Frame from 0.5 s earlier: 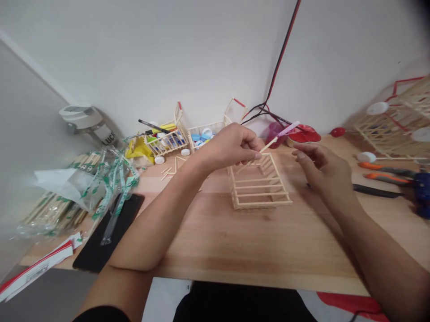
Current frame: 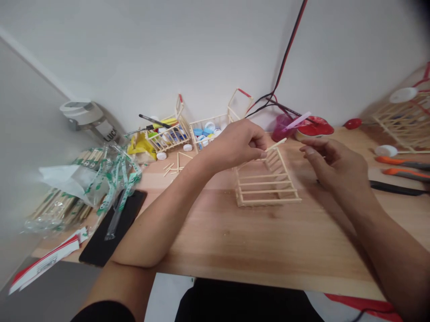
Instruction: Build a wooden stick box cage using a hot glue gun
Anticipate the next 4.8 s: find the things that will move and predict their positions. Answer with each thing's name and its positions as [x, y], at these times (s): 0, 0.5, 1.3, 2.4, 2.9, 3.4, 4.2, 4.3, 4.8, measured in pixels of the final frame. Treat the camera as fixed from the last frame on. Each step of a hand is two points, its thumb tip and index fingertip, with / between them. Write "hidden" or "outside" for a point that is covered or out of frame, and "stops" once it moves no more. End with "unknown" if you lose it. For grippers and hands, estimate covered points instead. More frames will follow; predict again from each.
thin wooden stick: [265, 150] [266, 156] [267, 158] [267, 160] [268, 163] [269, 165] stops
left hand: [256, 155]/[263, 160] [260, 159]/[261, 164] [260, 161]/[261, 165] [258, 160]/[261, 165] [260, 162]/[262, 168] [262, 164]/[264, 171] [263, 167]/[266, 174] stops

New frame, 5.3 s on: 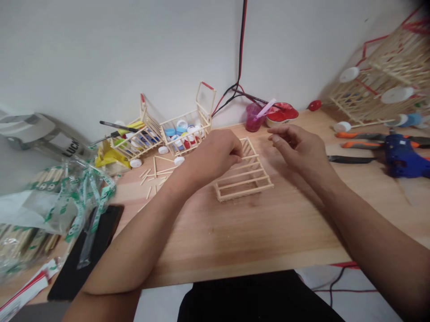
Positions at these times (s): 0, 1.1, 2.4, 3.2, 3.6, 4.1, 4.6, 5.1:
thin wooden stick: [239, 160] [233, 162] [227, 164] [230, 164] [231, 164] stops
left hand: [235, 159]/[237, 167] [220, 141]/[225, 149] [188, 159]/[198, 155] [200, 163]/[199, 160] [202, 163]/[198, 160] [202, 162]/[200, 161] [196, 159]/[200, 156] [195, 152]/[202, 155]
right hand: [273, 138]/[267, 132] [272, 140]/[268, 131] [224, 164]/[229, 165] [225, 163]/[231, 166] [225, 164]/[230, 167] [224, 163]/[231, 167] [262, 137]/[249, 133] [263, 176]/[248, 157]

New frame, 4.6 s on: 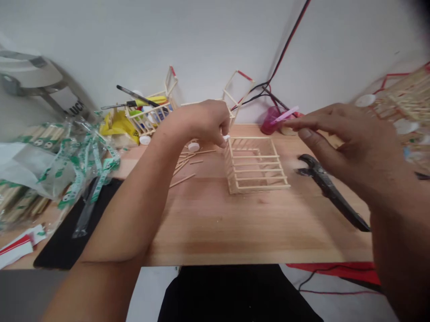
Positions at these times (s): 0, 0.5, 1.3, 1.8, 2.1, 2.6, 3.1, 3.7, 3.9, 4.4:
thin wooden stick: [181, 182] [181, 182] [181, 182] [181, 182] [181, 182] [181, 182] [181, 182] [187, 182] [184, 182] [274, 48]
left hand: [221, 144]/[223, 143] [226, 136]/[229, 142] [223, 135]/[224, 139] [223, 135]/[225, 136] [222, 133]/[224, 136] [219, 108]/[226, 114] [173, 184]/[177, 185] [169, 190]/[180, 185] [171, 185]/[179, 186] [270, 59]/[265, 70]
right hand: [301, 133]/[285, 128] [285, 173]/[275, 152] [259, 187]/[251, 153] [245, 190]/[236, 156] [253, 186]/[243, 153] [336, 127]/[311, 120] [375, 124]/[337, 114] [366, 125]/[331, 117] [365, 126]/[330, 117] [355, 126]/[326, 118]

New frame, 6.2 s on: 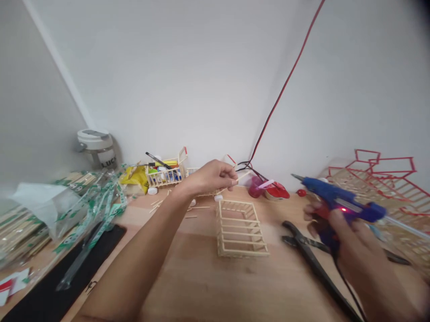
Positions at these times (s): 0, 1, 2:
blue hot glue gun: [336, 199] [301, 204] [299, 204]
thin wooden stick: [232, 182] [244, 188] [244, 191]
left hand: [237, 183]/[236, 185] [250, 190]/[245, 192] [248, 193]/[245, 193]
right hand: [325, 206]/[312, 205] [289, 211]/[281, 215] [285, 211]/[281, 217]

